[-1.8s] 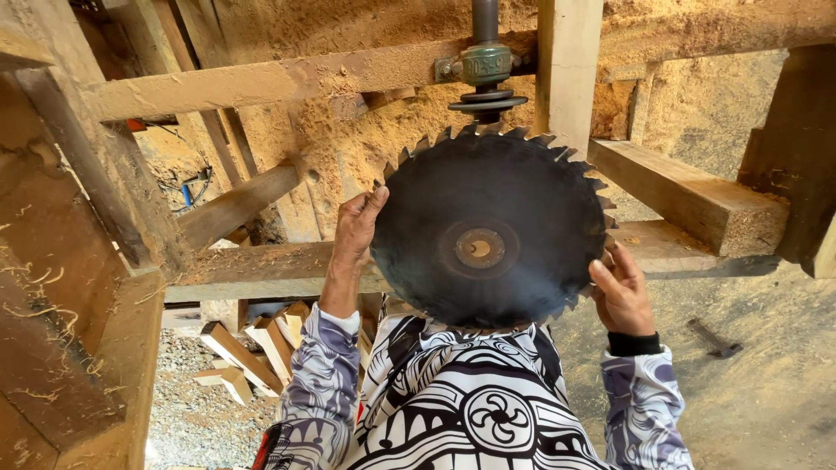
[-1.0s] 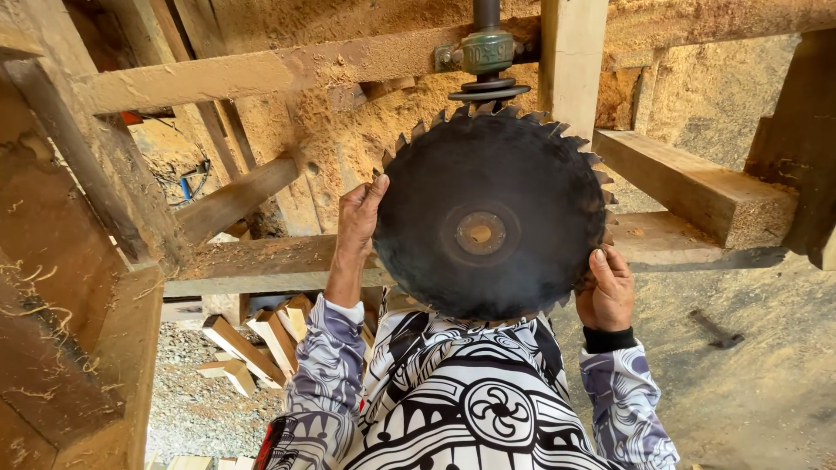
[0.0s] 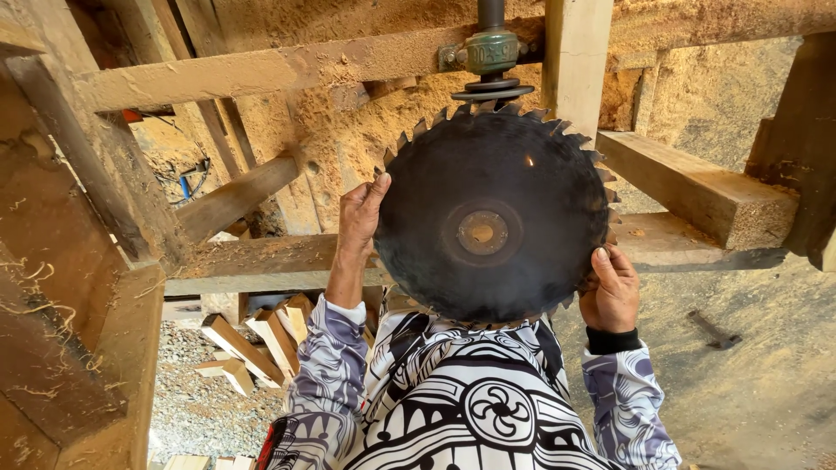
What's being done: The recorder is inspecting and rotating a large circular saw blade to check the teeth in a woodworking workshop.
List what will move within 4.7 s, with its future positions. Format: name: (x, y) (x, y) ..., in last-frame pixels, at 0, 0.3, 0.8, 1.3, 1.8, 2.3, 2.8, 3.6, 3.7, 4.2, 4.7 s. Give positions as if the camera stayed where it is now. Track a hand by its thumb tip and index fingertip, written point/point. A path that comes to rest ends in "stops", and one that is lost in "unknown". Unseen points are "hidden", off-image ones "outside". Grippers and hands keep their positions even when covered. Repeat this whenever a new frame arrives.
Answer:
large black circular saw blade: (492, 217) (492, 217) (492, 215) (499, 207) (503, 213) (550, 273) (579, 314) (589, 325) (588, 322) (557, 305) (539, 287)
left hand: (384, 177)/(377, 206) (384, 178)/(375, 209) (385, 175)/(392, 189) (386, 174)/(378, 205) (366, 198)/(368, 216) (407, 315)/(401, 302) (460, 380)/(464, 378) (524, 435)/(530, 445) (525, 430)/(533, 438) (501, 428)/(509, 436) (462, 384)/(444, 385)
right hand: (601, 250)/(597, 242) (601, 250)/(597, 242) (600, 246)/(593, 236) (606, 245)/(602, 237) (627, 249)/(620, 251) (669, 261)/(655, 259) (711, 282)/(690, 265) (714, 257)/(676, 236) (713, 253)/(669, 231) (682, 225)/(631, 182) (647, 227)/(617, 191)

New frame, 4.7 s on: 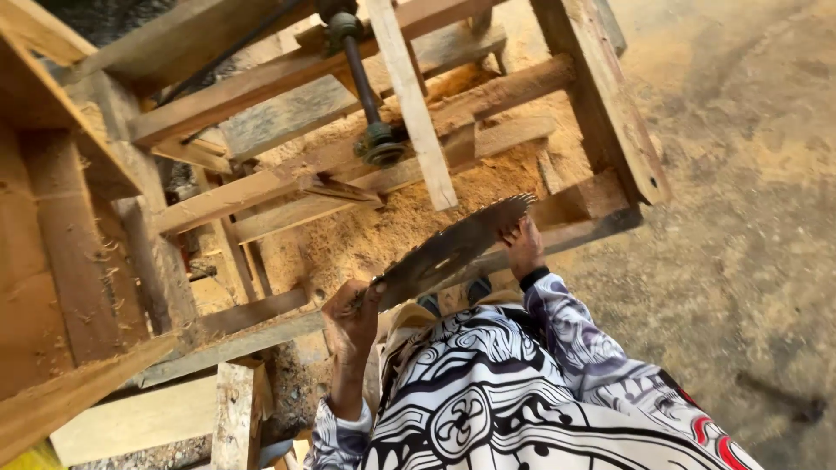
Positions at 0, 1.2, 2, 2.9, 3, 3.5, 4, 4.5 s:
large black circular saw blade: (449, 253) (427, 210) stops
left hand: (379, 282)/(372, 292) (352, 189)/(353, 208) (355, 193)/(351, 214) (355, 193)/(349, 215) (356, 193)/(350, 214) (355, 194)/(350, 215) stops
right hand: (529, 217)/(512, 211) (504, 218)/(501, 217) (498, 213)/(495, 208) (498, 216)/(497, 211) (497, 216)/(496, 211) (496, 215)/(494, 210) (506, 206)/(504, 206) (504, 202)/(502, 202)

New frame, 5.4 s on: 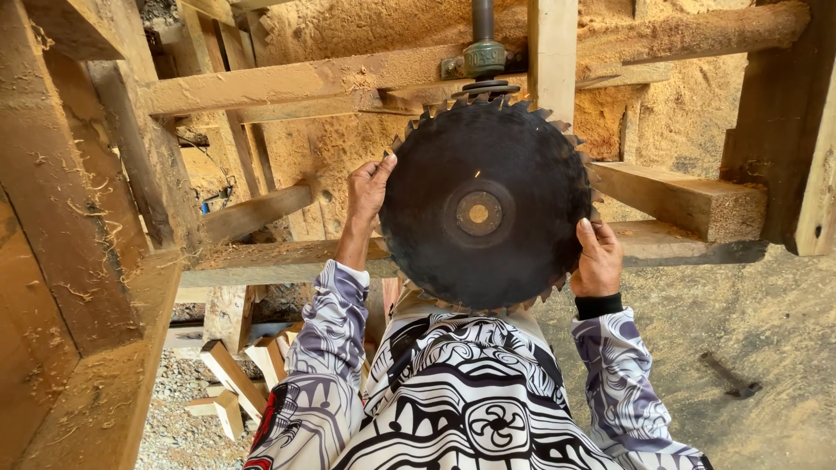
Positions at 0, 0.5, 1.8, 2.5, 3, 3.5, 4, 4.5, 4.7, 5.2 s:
large black circular saw blade: (485, 206) (485, 206) (522, 233) (497, 208) (492, 208) stops
left hand: (392, 157)/(392, 178) (392, 158)/(391, 179) (413, 230)/(403, 232) (400, 168)/(382, 197) (402, 163)/(390, 190) stops
right hand: (583, 220)/(578, 217) (582, 221)/(578, 213) (661, 233)/(644, 226) (585, 247)/(581, 238) (577, 248)/(575, 240) stops

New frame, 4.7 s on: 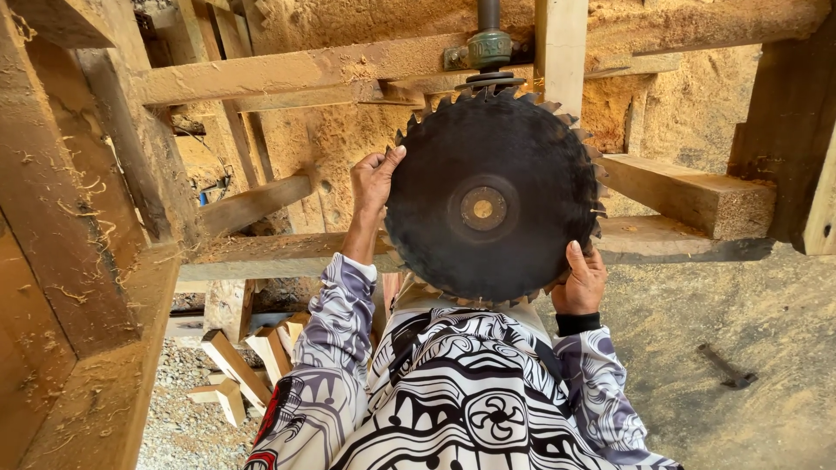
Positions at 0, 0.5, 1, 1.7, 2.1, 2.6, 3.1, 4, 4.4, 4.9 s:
large black circular saw blade: (491, 197) (491, 198) (490, 197) (489, 201) (489, 201) (489, 198) (489, 198) (495, 231) (482, 255) (474, 269)
left hand: (401, 149)/(392, 174) (400, 148)/(389, 175) (398, 148)/(390, 172) (392, 163)/(380, 190) (392, 163)/(379, 190) (391, 163)/(382, 190) (391, 164)/(380, 191) (376, 187)/(378, 190) (371, 194)/(383, 188) (358, 202)/(381, 200)
right hand: (574, 243)/(573, 236) (573, 243)/(572, 236) (573, 242)/(571, 237) (581, 230)/(576, 224) (582, 230)/(577, 225) (583, 228)/(579, 225) (583, 226)/(579, 222) (587, 288)/(595, 279) (575, 325)/(586, 318) (556, 340)/(562, 330)

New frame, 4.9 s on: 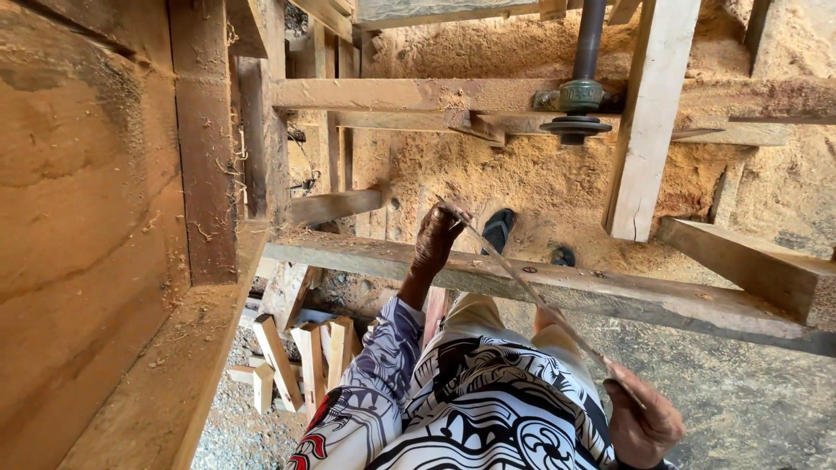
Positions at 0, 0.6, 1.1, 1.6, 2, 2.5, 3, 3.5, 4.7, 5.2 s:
large black circular saw blade: (536, 294) (520, 312) (521, 306) (549, 302) (588, 263) (575, 244) (568, 233) stops
left hand: (436, 211)/(456, 214) (439, 222)/(457, 214) (413, 197)/(451, 196) (448, 203)/(467, 217) (488, 186)/(483, 200) (492, 178)/(462, 200) (486, 171)/(464, 196) stops
right hand: (610, 384)/(620, 372) (592, 398)/(597, 387) (598, 400)/(602, 385) (618, 389)/(627, 373) (638, 340)/(646, 332) (638, 317)/(639, 308) (651, 297)/(638, 290) (652, 294)/(639, 288) stops

